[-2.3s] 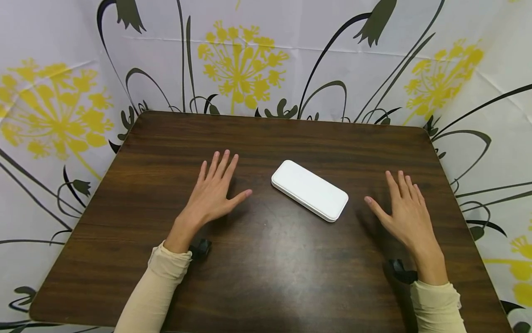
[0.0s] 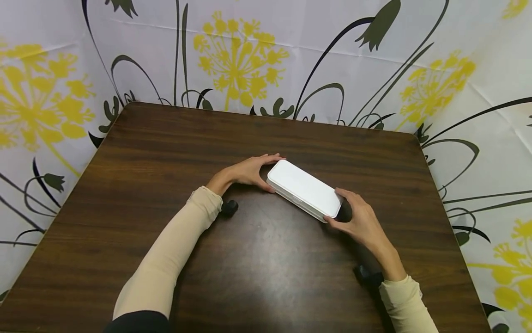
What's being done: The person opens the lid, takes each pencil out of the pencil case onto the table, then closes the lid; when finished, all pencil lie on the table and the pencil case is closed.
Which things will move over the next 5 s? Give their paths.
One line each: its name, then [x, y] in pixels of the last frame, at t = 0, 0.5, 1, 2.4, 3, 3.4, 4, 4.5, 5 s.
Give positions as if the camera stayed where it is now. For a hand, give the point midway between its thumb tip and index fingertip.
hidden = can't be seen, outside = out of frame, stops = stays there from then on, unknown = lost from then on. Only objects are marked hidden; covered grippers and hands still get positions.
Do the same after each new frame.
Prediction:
white pencil case lid: [304, 188] [306, 188] [322, 164] stops
yellow pencil: hidden hidden hidden hidden [311, 182] [312, 180] [308, 220] [309, 227] [309, 227]
right hand: [320, 205] [319, 216] [346, 174] [322, 198] [323, 197] [327, 197] [331, 226] stops

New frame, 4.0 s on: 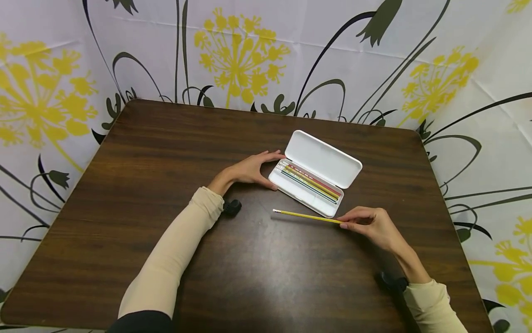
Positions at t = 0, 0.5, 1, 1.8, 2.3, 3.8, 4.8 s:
yellow pencil: hidden hidden hidden hidden hidden [313, 176] [311, 217]
right hand: [331, 222] [329, 226] [328, 225] [330, 198] [321, 194] [330, 189] [339, 219]

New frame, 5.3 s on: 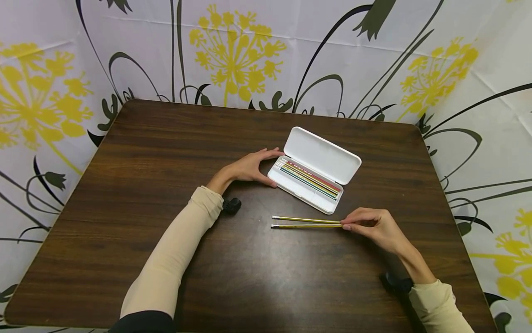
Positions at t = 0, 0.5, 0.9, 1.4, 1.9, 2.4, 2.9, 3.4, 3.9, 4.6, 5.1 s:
green striped pencil: hidden hidden hidden hidden [307, 180] [306, 180] [306, 179] [309, 174] [309, 179] [310, 222] [311, 227]
right hand: [335, 224] [329, 229] [331, 207] [318, 188] [315, 190] [315, 191] [316, 191] [325, 186] [335, 193] [335, 226] [331, 229]

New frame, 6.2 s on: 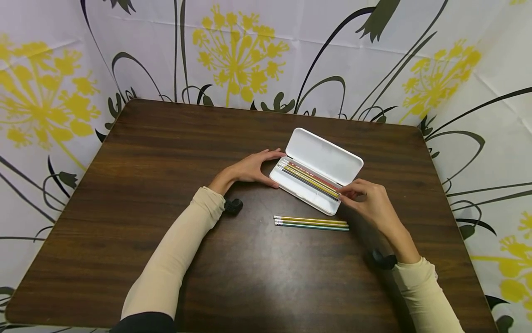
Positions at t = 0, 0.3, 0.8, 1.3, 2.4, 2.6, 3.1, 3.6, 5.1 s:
yellow pencil: [311, 180] [311, 180] [309, 179] [309, 178] [308, 221] [309, 228] stops
right hand: [328, 196] [321, 189] [316, 191] [319, 190] [331, 227] [330, 232] [327, 234] [328, 201] [327, 186]

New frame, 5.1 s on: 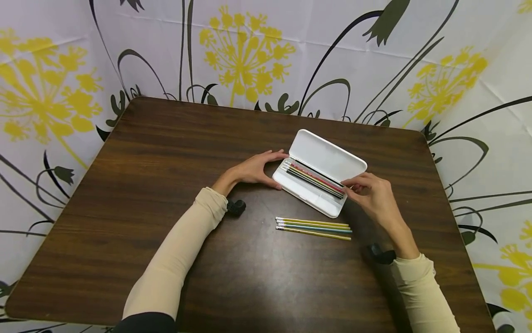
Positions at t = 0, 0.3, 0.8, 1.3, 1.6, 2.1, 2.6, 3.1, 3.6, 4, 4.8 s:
black striped pencil: [316, 173] [318, 174] [317, 182] [316, 217] [312, 236] stops
black striped pencil: hidden hidden hidden hidden hidden hidden hidden hidden [313, 180] [312, 180] [313, 201]
right hand: [331, 188] [338, 189] [340, 198] [337, 226] [332, 238] [329, 238] [328, 192] [323, 187] [319, 193] [321, 192] [332, 211]

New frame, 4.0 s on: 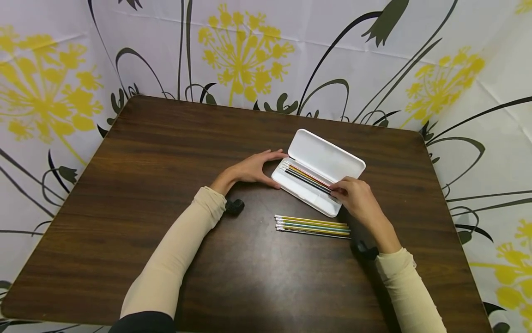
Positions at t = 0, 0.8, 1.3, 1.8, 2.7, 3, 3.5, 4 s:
black striped pencil: [311, 179] [311, 201] [314, 220] [313, 236] stops
right hand: [320, 192] [330, 211] [333, 229] [326, 238] [326, 195] [321, 196] [320, 196] [327, 191]

